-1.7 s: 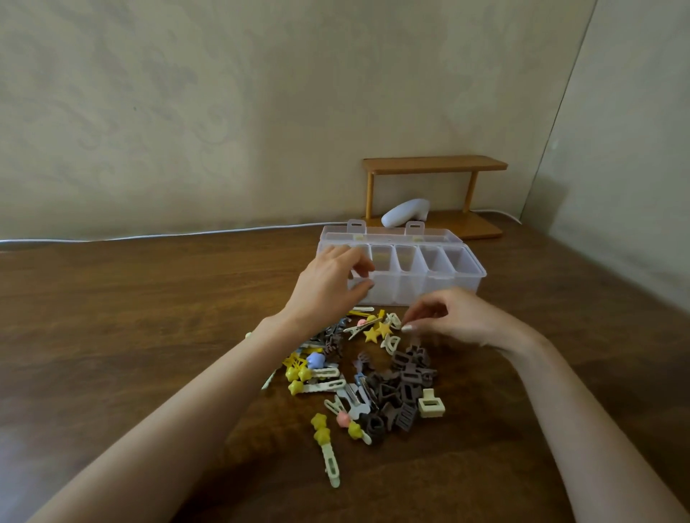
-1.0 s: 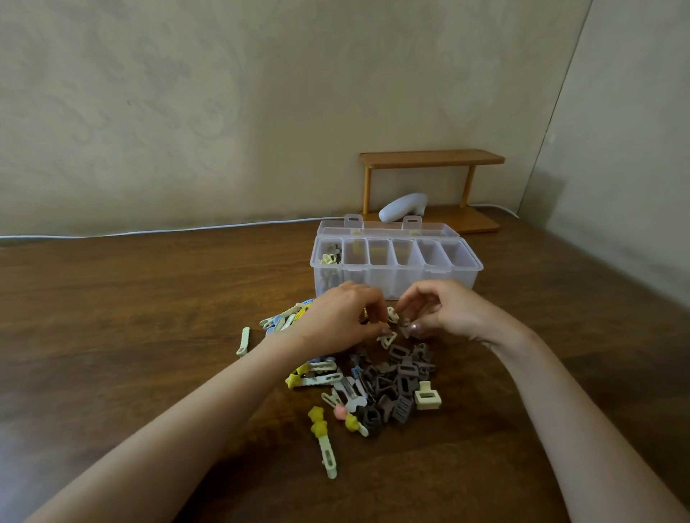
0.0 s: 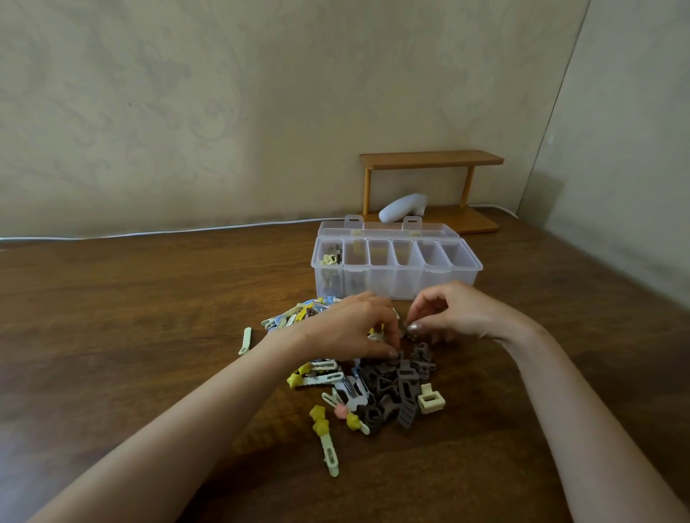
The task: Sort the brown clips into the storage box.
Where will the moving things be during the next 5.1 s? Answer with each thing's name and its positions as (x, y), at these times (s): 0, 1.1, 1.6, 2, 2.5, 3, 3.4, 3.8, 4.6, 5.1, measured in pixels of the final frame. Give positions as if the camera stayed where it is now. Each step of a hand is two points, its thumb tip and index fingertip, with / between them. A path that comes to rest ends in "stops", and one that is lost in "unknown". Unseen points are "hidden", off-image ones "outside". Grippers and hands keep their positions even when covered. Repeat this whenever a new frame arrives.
brown rectangular claw clip: (406, 373) (406, 367) (398, 324) (391, 306) (348, 250) hidden hidden hidden hidden hidden
small brown claw clip: hidden hidden hidden hidden (383, 370) (383, 370) (383, 370) (383, 370) (371, 356) (366, 288)
left hand: (399, 350)/(398, 343) (352, 243)/(351, 236) (398, 333)/(383, 299) (403, 311)/(385, 291) (355, 251)/(347, 236) (349, 256)/(346, 245) (387, 322)/(386, 317) (382, 369)/(387, 353) (365, 351)/(371, 331) (363, 296)/(363, 279)
right hand: (409, 327)/(405, 322) (396, 352)/(394, 349) (396, 313)/(402, 312) (395, 298)/(404, 303) (405, 289)/(403, 293) (400, 292)/(400, 294) (402, 322)/(403, 318) (406, 350)/(402, 336) (375, 363)/(373, 347) (382, 306)/(381, 300)

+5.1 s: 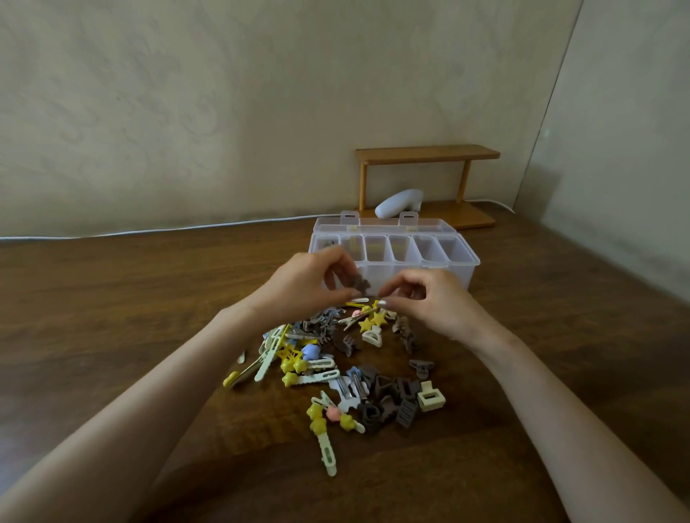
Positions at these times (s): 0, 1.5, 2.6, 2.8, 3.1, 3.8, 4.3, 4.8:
dark brown claw clip: (385, 385) (385, 385) (361, 360) (360, 358) (368, 365) (381, 363) (334, 239) hidden
left hand: (360, 292)/(359, 276) (377, 327)/(372, 320) (360, 344)/(374, 332) (348, 347)/(368, 335) (359, 354)/(369, 337) (381, 366)/(386, 344) (334, 240)/(329, 231) (346, 248)/(343, 238)
right hand: (379, 302)/(378, 296) (378, 299)/(375, 297) (387, 322)/(381, 320) (393, 337)/(384, 328) (392, 337)/(384, 330) (402, 308)/(392, 313) (391, 302)/(386, 302) (393, 305)/(388, 303)

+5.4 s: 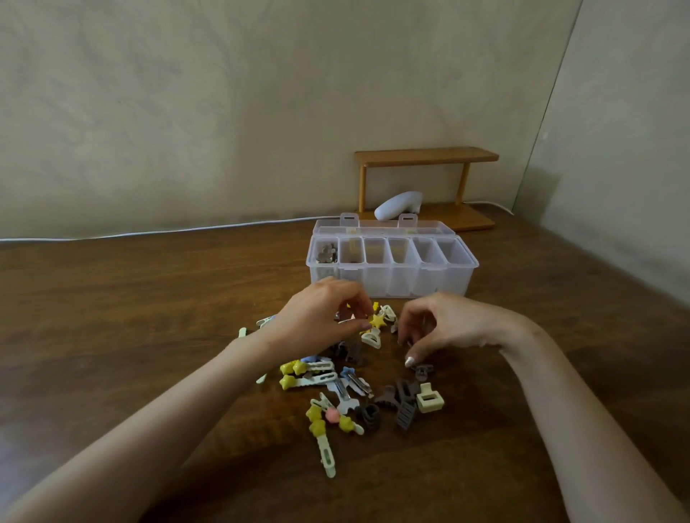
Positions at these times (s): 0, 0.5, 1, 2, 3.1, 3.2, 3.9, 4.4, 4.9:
brown claw clip: (412, 345) (397, 270) (373, 245) hidden hidden hidden hidden hidden hidden
rounded brown claw clip: (353, 353) (353, 351) (353, 349) (363, 318) hidden hidden hidden hidden hidden
small cream claw clip: (387, 314) (387, 314) (387, 314) (387, 314) (391, 308) (391, 306) (394, 287) (396, 249) hidden
cream triangular claw clip: (371, 339) (371, 339) (371, 339) (371, 339) (371, 339) (371, 339) (373, 338) (375, 314) (368, 301)
left hand: (372, 321)/(372, 311) (364, 349)/(364, 331) (359, 356)/(363, 335) (354, 330)/(368, 306) (357, 243)/(355, 236) (357, 251)/(356, 246) (374, 336)/(376, 322) (377, 308)/(372, 300) (369, 293)/(362, 287)
right hand: (400, 360)/(394, 339) (392, 276)/(383, 263) (367, 238)/(367, 229) (393, 314)/(373, 304) (386, 306)/(376, 303) (387, 303)/(381, 298) (393, 290)/(393, 280) (397, 250)/(404, 239) (400, 246)/(399, 234)

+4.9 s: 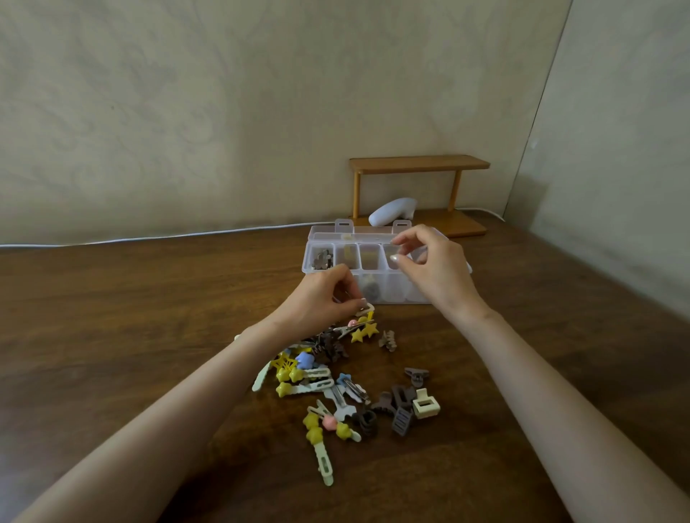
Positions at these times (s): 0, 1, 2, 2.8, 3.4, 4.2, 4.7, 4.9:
small taupe claw clip: (387, 341) (388, 340) (388, 295) hidden hidden hidden hidden hidden
brown arched claw clip: (416, 376) (416, 376) (416, 376) (416, 376) (417, 377) (412, 352) stops
brown rectangular claw clip: (402, 397) (402, 397) (402, 397) (402, 397) (402, 397) (401, 387) (347, 256) (351, 264)
left hand: (364, 300)/(357, 293) (363, 231)/(357, 232) (354, 286)/(355, 282) (378, 305)/(377, 302) (393, 345)/(385, 334) (401, 389)/(400, 372) (344, 243)/(336, 233) (339, 233)/(337, 225)
right hand: (395, 253)/(394, 241) (374, 337)/(373, 330) (382, 289)/(378, 286) (391, 264)/(385, 261) (403, 374)/(398, 359) (401, 348)/(402, 344) stops

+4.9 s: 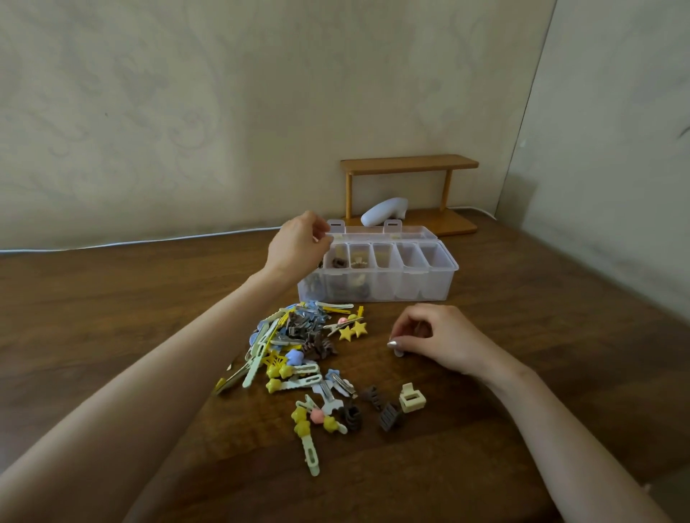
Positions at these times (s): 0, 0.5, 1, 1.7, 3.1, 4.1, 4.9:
brown arched claw clip: (399, 349) (398, 349) (398, 349) (398, 349) hidden (390, 325) (389, 326)
cream square claw clip: (412, 399) (412, 399) (407, 386) (337, 265) stops
brown claw clip: (373, 397) (373, 397) (376, 384) (362, 340) (357, 254) hidden hidden
brown ribbed claw clip: (389, 416) (389, 416) (389, 416) (389, 416) (389, 416) (397, 412) (365, 317)
left hand: (328, 233)/(326, 225) (379, 354)/(377, 344) (377, 384)/(380, 371) (366, 343)/(364, 331) (365, 239)/(352, 219) (401, 434)/(396, 391) (365, 321)/(364, 325)
right hand: (386, 342)/(388, 338) (397, 360)/(393, 347) (399, 377)/(398, 374) (349, 236)/(349, 238) (382, 344)/(379, 336) (391, 337)/(375, 319) (393, 331)/(376, 316)

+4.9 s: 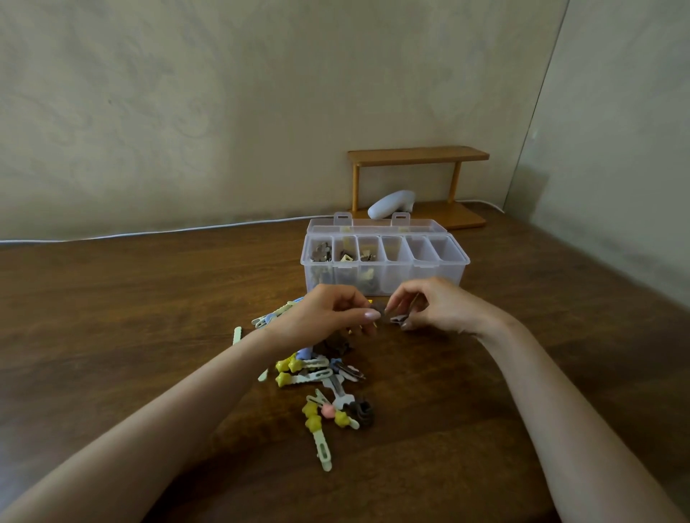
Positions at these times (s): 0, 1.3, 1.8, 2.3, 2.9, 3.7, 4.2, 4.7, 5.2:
brown arched claw clip: (400, 319) (397, 321) (391, 317) (394, 268) hidden hidden hidden hidden hidden
small dark brown claw clip: hidden (344, 344) (344, 344) (344, 344) (344, 344) (355, 328) (367, 285) (380, 244) hidden
left hand: (376, 314)/(375, 318) (340, 263)/(341, 262) (330, 280)/(333, 277) (335, 297)/(333, 292) (333, 306)/(333, 301) (331, 334)/(333, 324) (349, 328)/(352, 315) (337, 302)/(344, 297) (333, 319)/(337, 314)
right hand: (403, 324)/(385, 309) (397, 328)/(380, 303) (391, 324)/(374, 303) (394, 275)/(384, 254) (336, 329)/(333, 314) (352, 331)/(344, 322) (367, 285)/(361, 278) (382, 242)/(379, 232) (349, 298)/(342, 294)

